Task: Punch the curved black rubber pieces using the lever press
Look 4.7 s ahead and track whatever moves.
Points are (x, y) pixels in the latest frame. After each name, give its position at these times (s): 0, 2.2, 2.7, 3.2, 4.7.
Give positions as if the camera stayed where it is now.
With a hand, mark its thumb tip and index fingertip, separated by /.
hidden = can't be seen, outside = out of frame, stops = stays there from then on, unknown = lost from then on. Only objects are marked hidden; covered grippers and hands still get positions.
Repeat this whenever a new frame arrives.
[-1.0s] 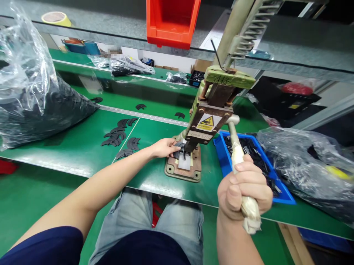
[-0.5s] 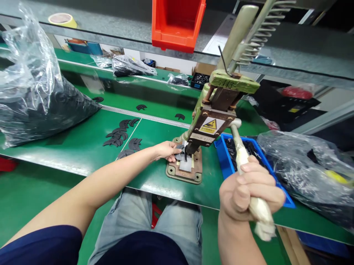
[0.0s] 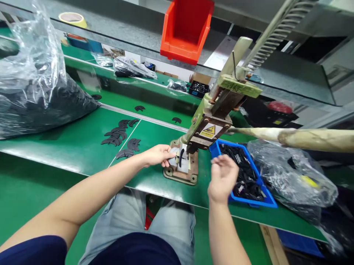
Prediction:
curved black rubber pieces with clip: (178, 157) hidden hidden hidden (232, 139)
left hand: (180, 154)/(171, 156) (174, 183)/(167, 188) (171, 184)/(162, 189) (171, 185)/(162, 190) (185, 195)/(180, 192)

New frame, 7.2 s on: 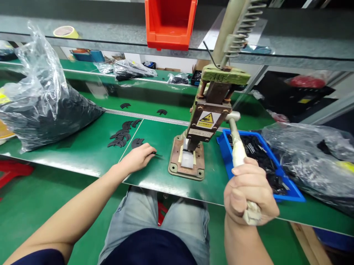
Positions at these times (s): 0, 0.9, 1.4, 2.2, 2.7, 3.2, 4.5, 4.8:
curved black rubber piece: (155, 155) (184, 146) (185, 148) (187, 152) stops
curved black rubber piece: (134, 154) (134, 154) (134, 154) (143, 152) (168, 156) (161, 152) (181, 151) (180, 151)
left hand: (154, 154)/(157, 153) (190, 149)/(183, 150) unknown
right hand: (231, 185)/(235, 195) (235, 188)/(234, 196) (234, 187)/(237, 195) (235, 186)/(235, 195) (236, 188)/(236, 195) (236, 188)/(236, 195) (239, 188)/(236, 195) (240, 189)/(237, 196)

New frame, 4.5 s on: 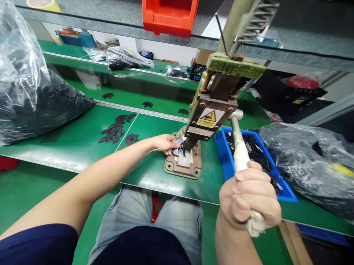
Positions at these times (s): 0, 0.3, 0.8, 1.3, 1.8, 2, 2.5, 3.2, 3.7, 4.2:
tape-wrapped press lever: (242, 158) (241, 157) (257, 158) (350, 115) stops
small black clip: (185, 149) (185, 149) (186, 150) (175, 163) (179, 177) (181, 177) (173, 176) (187, 189) hidden hidden
curved black rubber piece: (184, 150) (184, 150) (184, 151) (172, 161) (176, 175) (178, 175) (170, 170) (183, 188) hidden hidden
curved black rubber piece: (178, 149) (176, 149) (177, 151) (150, 167) (159, 179) (162, 179) (164, 182) (179, 191) hidden hidden
left hand: (184, 148)/(176, 147) (183, 150)/(178, 146) (183, 146)/(175, 149) (168, 157)/(157, 161) (178, 169)/(164, 172) (178, 170)/(166, 172) (172, 170)/(163, 176) (179, 180)/(176, 183) (169, 172)/(163, 177) (169, 174)/(165, 179)
right hand: (243, 196)/(237, 202) (243, 197)/(238, 203) (261, 196)/(271, 190) (184, 167)/(188, 159) (173, 173)/(174, 173) (174, 173)/(175, 172) (173, 176)/(170, 173) (191, 187)/(187, 184) unknown

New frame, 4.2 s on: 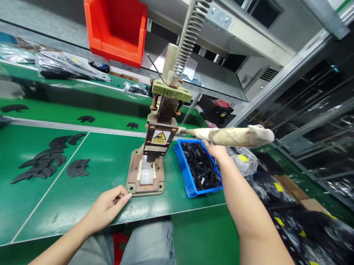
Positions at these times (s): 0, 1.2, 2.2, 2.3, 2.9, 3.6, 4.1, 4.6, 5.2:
tape-wrapped press lever: (230, 136) (230, 136) (230, 136) (230, 136) (207, 164) (184, 160) stops
small black clip: hidden (171, 185) (138, 208) (139, 196) (145, 165) stops
curved black rubber piece: (78, 167) (78, 167) (78, 167) (78, 167) (78, 167) (78, 167) (78, 160) (68, 159) (122, 169)
left hand: (129, 195)/(125, 202) (131, 201)/(131, 200) (133, 213)/(137, 209) (130, 197)/(135, 194) (138, 167)/(144, 165) (121, 167)/(125, 162) (82, 162)/(74, 161) (67, 160)/(71, 158) (124, 168)/(118, 172)
right hand: (199, 145)/(201, 142) (173, 183)/(173, 177) (144, 206)/(142, 202) (154, 194)/(152, 186) (207, 172)/(206, 176) (179, 192)/(182, 199) stops

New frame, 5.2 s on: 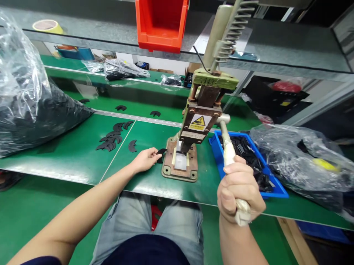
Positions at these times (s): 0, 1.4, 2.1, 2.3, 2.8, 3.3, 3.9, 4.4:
tape-wrapped press lever: (230, 153) (229, 152) (229, 152) (229, 152) (228, 152) (229, 152) (255, 154) (304, 116)
small black clip: (181, 152) (181, 152) (181, 152) (181, 152) (181, 152) (181, 152) (181, 153) (176, 168)
curved black rubber piece: (161, 154) (179, 153) (179, 153) (179, 153) (179, 153) (179, 153) (179, 153) (163, 172)
curved black rubber piece: (132, 146) hidden (137, 142) (151, 150) (171, 151) (174, 151) (174, 152) (164, 166)
left hand: (162, 154)/(157, 157) (147, 147)/(145, 144) (137, 143)/(136, 143) (150, 152)/(154, 150) (172, 150)/(167, 151) (178, 150)/(171, 150) (180, 151)/(174, 152) (172, 162)/(162, 165)
right hand: (221, 186)/(224, 194) (221, 184)/(225, 192) (223, 187)/(225, 194) (224, 187)/(226, 193) (226, 187)/(227, 194) (226, 184)/(227, 194) (262, 175)/(270, 158) (175, 173)/(177, 165)

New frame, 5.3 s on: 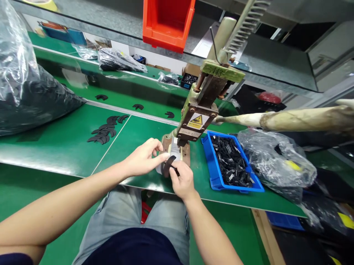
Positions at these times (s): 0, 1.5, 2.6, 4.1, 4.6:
tape-wrapped press lever: (285, 120) (285, 120) (285, 120) (238, 149) (220, 149)
small black clip: hidden hidden (239, 156) (178, 149) (173, 146)
left hand: (169, 158)/(162, 156) (160, 169)/(157, 173) (159, 167)/(156, 171) (171, 150)/(176, 151) (127, 134)/(123, 141)
right hand: (171, 170)/(169, 168) (236, 131)/(240, 128) (234, 157)/(233, 153) (260, 165)/(246, 167) (214, 178)/(216, 186)

